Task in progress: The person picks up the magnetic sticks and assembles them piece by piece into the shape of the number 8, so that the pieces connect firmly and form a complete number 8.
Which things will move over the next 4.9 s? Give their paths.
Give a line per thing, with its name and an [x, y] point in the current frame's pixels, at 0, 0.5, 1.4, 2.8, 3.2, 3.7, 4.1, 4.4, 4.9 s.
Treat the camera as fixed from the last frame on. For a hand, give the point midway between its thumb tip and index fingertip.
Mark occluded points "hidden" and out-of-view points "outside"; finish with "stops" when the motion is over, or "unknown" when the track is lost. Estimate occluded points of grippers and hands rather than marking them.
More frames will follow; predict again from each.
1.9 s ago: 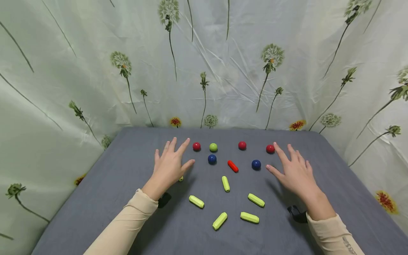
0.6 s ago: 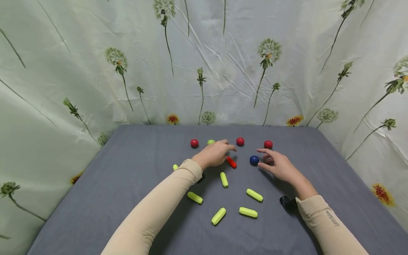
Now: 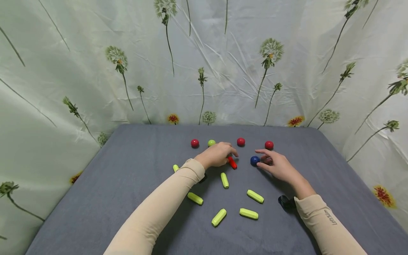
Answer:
red magnetic stick: [232, 163] [234, 163] [237, 158] stops
left hand: [232, 159] [232, 162] [235, 158] [237, 155] [237, 156] [237, 157] [236, 156] [231, 156] [219, 156]

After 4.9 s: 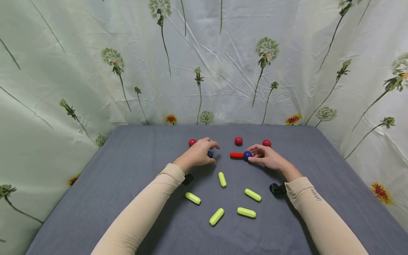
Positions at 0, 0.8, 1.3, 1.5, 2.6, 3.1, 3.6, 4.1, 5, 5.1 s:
blue magnetic ball: [210, 154] [208, 155] [208, 155] [208, 155] [214, 153] [221, 154] [225, 154] stops
left hand: [216, 156] [208, 156] [208, 156] [208, 156] [215, 155] [222, 155] [226, 155] [226, 156] [221, 155] [220, 156]

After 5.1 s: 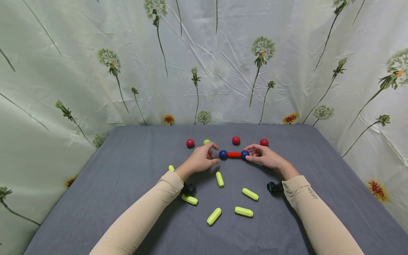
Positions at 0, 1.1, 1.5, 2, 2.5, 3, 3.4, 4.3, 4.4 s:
lime green magnetic stick: [220, 179] [220, 179] [220, 179] [219, 178] [220, 178] [220, 173] [222, 167] [222, 164] [222, 164]
left hand: [217, 156] [219, 176] [222, 178] [221, 178] [220, 178] [221, 174] [221, 166] [221, 163] [221, 163]

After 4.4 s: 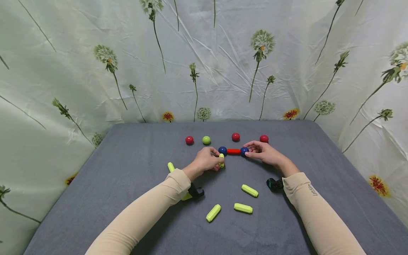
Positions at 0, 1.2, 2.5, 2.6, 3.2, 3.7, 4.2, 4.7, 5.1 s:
right hand: [244, 151] [244, 151] [243, 151] [243, 150] [232, 139] [217, 137] [209, 139] [204, 140] [203, 140]

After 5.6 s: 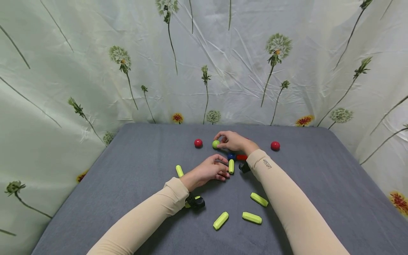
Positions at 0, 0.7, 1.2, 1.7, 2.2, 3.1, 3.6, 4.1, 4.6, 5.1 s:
lime green magnetic ball: [216, 145] [224, 142] [235, 143] [241, 152] [242, 162] [239, 176] [238, 177] [234, 177] stops
left hand: [226, 165] [225, 163] [225, 163] [225, 160] [225, 159] [232, 155] stops
right hand: [214, 144] [222, 142] [233, 143] [240, 153] [241, 162] [238, 177] [237, 179] [234, 179] [232, 179] [247, 186]

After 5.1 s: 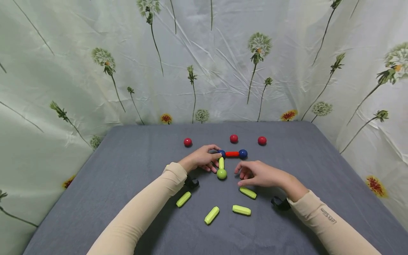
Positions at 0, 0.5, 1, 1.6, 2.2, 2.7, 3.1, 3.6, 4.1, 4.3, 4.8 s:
lime green magnetic stick: [248, 192] [247, 192] [249, 190] [250, 188] [250, 188] [250, 185] [249, 181] [243, 177] [237, 173] [236, 173] [234, 173]
left hand: [221, 153] [220, 154] [220, 155] [220, 155] [220, 155] [218, 154] [223, 170] [223, 175] stops
right hand: [235, 181] [247, 192] [248, 191] [249, 189] [249, 189] [249, 187] [248, 182] [241, 179] [236, 174] [234, 174] [233, 173]

